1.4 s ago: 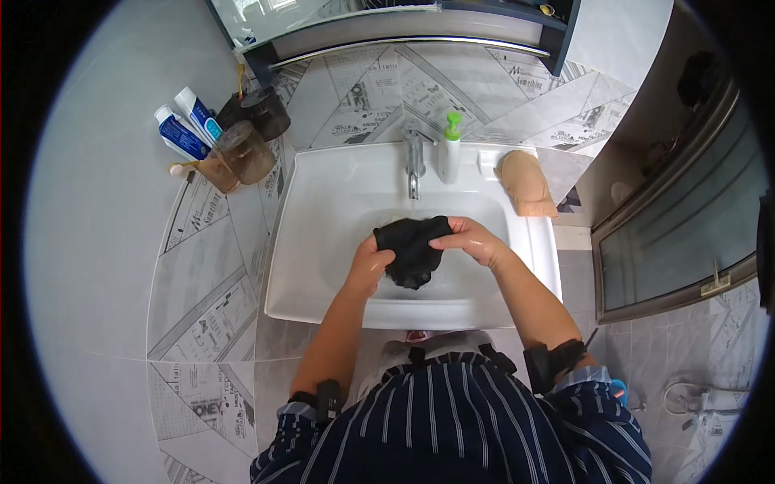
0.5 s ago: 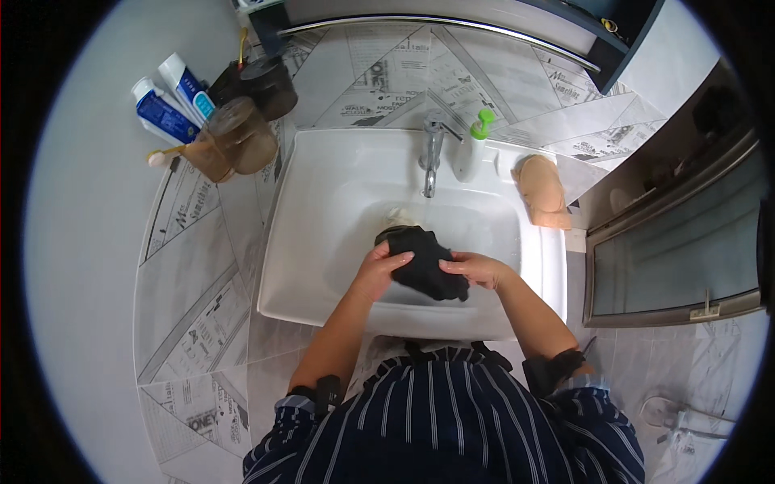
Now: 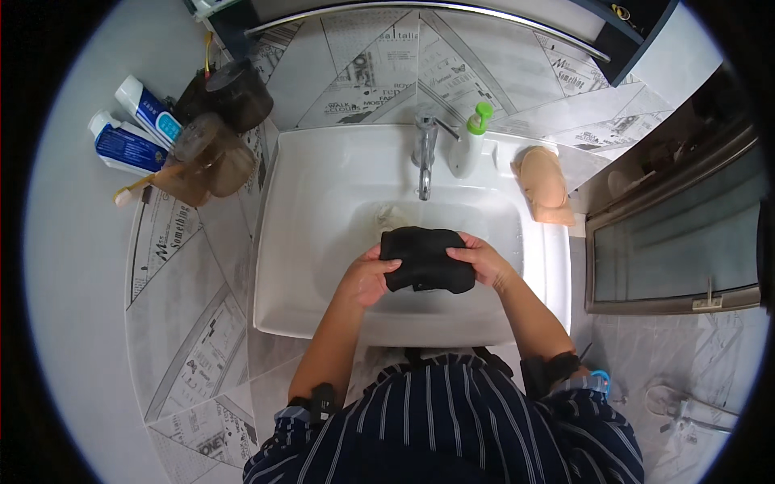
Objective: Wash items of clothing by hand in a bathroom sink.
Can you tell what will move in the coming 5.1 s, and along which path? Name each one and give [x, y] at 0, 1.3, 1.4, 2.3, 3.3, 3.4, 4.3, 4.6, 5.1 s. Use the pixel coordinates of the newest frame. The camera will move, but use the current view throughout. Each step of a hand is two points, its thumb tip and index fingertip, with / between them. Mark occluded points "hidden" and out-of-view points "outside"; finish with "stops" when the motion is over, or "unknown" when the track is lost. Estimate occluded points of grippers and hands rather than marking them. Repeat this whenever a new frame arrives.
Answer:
black bra: [426, 259] [430, 269] [427, 276] [422, 266] [416, 254] [414, 253] [386, 233] [389, 247] [374, 278]
left hand: [399, 264]/[407, 241] [415, 284]/[421, 264] [405, 292]/[416, 272] [408, 255]/[408, 252] [412, 230]/[402, 249] [414, 231]/[401, 245] [365, 214]/[369, 218] [352, 230]/[378, 231] [346, 232]/[375, 230]
right hand: [448, 247]/[438, 242] [451, 233]/[443, 240] [449, 238]/[440, 243] [423, 257]/[423, 245] [424, 243]/[444, 216] [424, 244]/[439, 215] [437, 240]/[459, 233] [422, 222]/[386, 244] [370, 245]/[358, 255]

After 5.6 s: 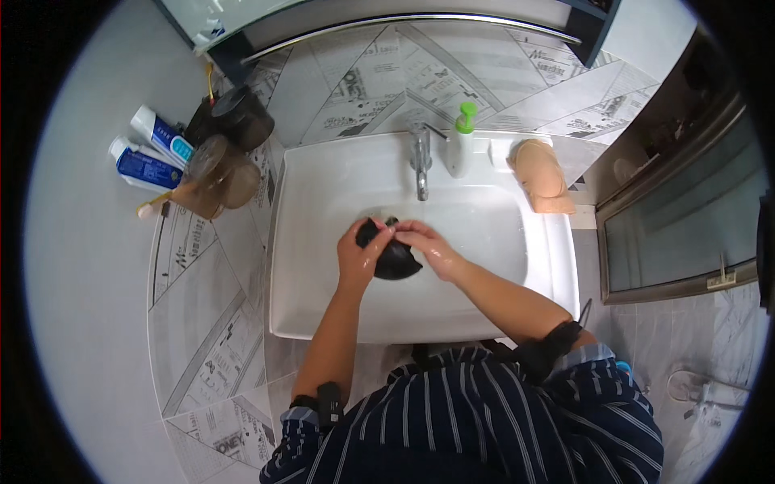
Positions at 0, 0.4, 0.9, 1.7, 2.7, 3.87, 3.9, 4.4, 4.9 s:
black bra: [390, 254] [384, 211] [387, 222] [400, 215] [369, 234] [550, 171] [542, 176] [532, 164] [539, 173]
small white garment: [383, 219] [383, 219] [383, 219] [383, 219] [383, 219] [383, 219] [383, 219] [383, 219] [417, 251]
left hand: [389, 227]/[381, 226] [403, 210]/[398, 201] [400, 161]/[395, 187] [359, 211]/[365, 198] [426, 248]/[417, 234] [494, 244]/[491, 248] [484, 251]/[480, 256] [377, 257]/[359, 253] [413, 269]/[397, 244]
right hand: [400, 235]/[393, 226] [363, 244]/[388, 163] [368, 232]/[364, 207] [381, 233]/[374, 224] [378, 243]/[387, 234] [567, 160]/[567, 151] [558, 163]/[563, 152] [526, 190]/[527, 171] [426, 278]/[424, 248]

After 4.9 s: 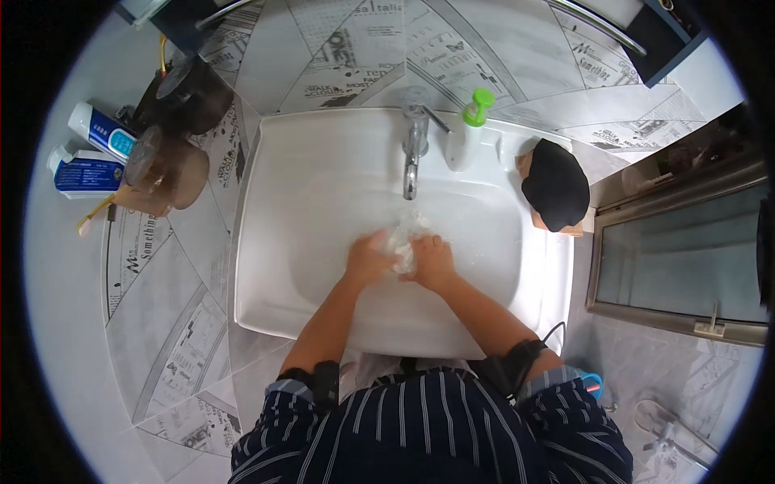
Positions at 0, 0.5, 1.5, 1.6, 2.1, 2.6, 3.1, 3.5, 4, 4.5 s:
small white garment: [403, 246] [394, 267] [412, 253] [410, 251] [408, 249] [383, 262] [411, 251] [412, 246] [387, 254] [395, 248]
left hand: [396, 261]/[383, 231] [385, 225]/[404, 236] [373, 242]/[349, 213] [394, 257]/[374, 221] [378, 229]/[371, 226] [386, 224]/[394, 238] [377, 228]/[390, 234] [392, 279]/[382, 247] [369, 217]/[400, 236] [386, 257]/[399, 250]
right hand: [409, 274]/[412, 241] [368, 296]/[367, 279] [434, 272]/[437, 237] [407, 274]/[415, 233] [410, 270]/[420, 248] [345, 292]/[356, 272] [420, 242]/[431, 233] [425, 247]/[434, 235] [370, 292]/[360, 270] [376, 234]/[360, 220]

